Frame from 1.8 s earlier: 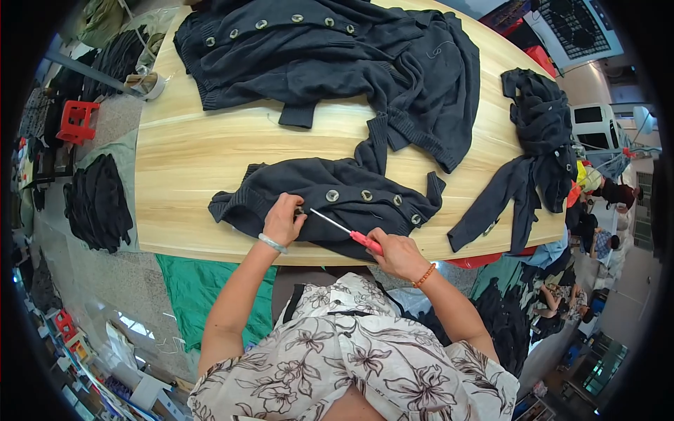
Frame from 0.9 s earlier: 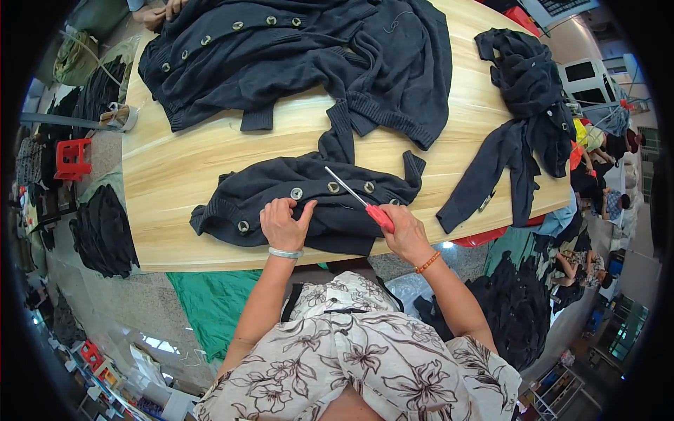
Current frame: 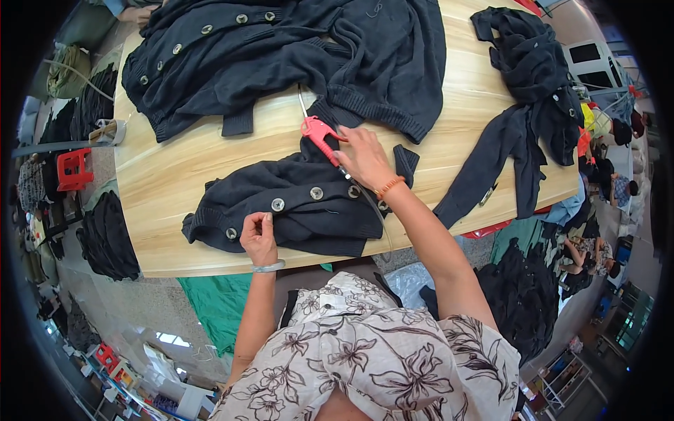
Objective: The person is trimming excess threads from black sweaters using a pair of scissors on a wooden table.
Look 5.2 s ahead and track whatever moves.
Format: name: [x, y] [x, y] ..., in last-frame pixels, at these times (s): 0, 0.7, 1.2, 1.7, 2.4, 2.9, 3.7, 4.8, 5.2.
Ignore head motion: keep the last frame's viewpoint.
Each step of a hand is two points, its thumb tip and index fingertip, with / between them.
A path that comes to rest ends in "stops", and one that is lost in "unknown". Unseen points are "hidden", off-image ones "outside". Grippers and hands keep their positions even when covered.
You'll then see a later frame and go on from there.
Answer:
small thread snips: [488, 195] [492, 186] [362, 240] [283, 225] [281, 227] [279, 223] [282, 219] [317, 218] [293, 214]
left hand: [269, 214]/[268, 216] [264, 206]/[262, 208] [267, 210]/[264, 214] [274, 212]/[270, 215] [273, 214]/[270, 216] [273, 215]/[269, 216] [274, 214]/[272, 215] [274, 232]/[263, 218] [284, 214]/[278, 199]
right hand: [341, 154]/[347, 128] [489, 192]/[492, 193] [369, 239]/[368, 241] [291, 231]/[295, 244] [290, 232]/[295, 244] [285, 225]/[294, 230] [289, 222]/[301, 220] [323, 228]/[331, 225] [300, 224]/[309, 223]

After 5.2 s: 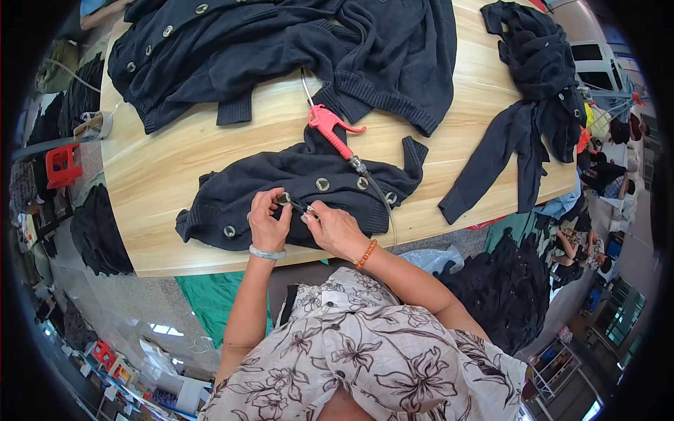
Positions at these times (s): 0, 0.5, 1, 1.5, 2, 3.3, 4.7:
red air blow gun: [325, 120] [325, 120] [325, 120] [325, 120] [319, 116] [315, 237] [400, 241]
small thread snips: [301, 208] [303, 200] [484, 181] [506, 172] stops
left hand: [288, 206]/[282, 190] [290, 202]/[283, 188] [278, 205]/[274, 190] [259, 217]/[248, 199] [242, 231]/[233, 215] [260, 199]/[251, 190] [337, 183]/[339, 172]
right hand: [306, 217]/[316, 216] [304, 210]/[312, 207] [475, 184]/[474, 181] [489, 173]/[494, 164] [327, 135]/[326, 103] [319, 248]/[319, 226] [394, 249]/[400, 235]

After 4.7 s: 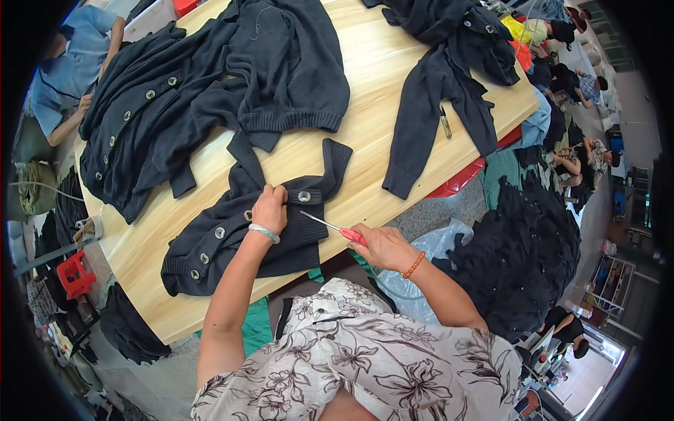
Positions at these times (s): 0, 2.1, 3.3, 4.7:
red air blow gun: [352, 236] [299, 265] [290, 139] [330, 186]
black buttoned sweater: [251, 234] [241, 214] [229, 209] [219, 223]
left hand: [288, 208]/[285, 197] [191, 291]/[175, 272] [166, 226]/[156, 222] [281, 236]/[263, 210]
right hand: [353, 246]/[356, 231] [310, 278]/[311, 263] [288, 163]/[298, 146] [353, 186]/[356, 178]

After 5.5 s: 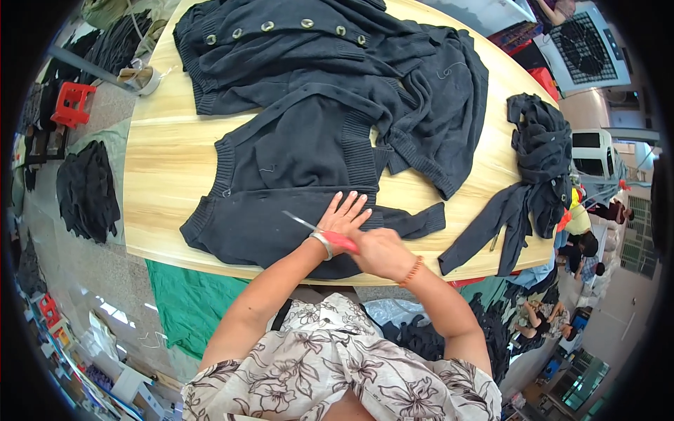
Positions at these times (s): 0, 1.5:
red air blow gun: [337, 240] [312, 241]
left hand: [362, 234]/[369, 210] [260, 217]/[248, 193]
right hand: [352, 251]/[355, 242] [323, 252]/[330, 244]

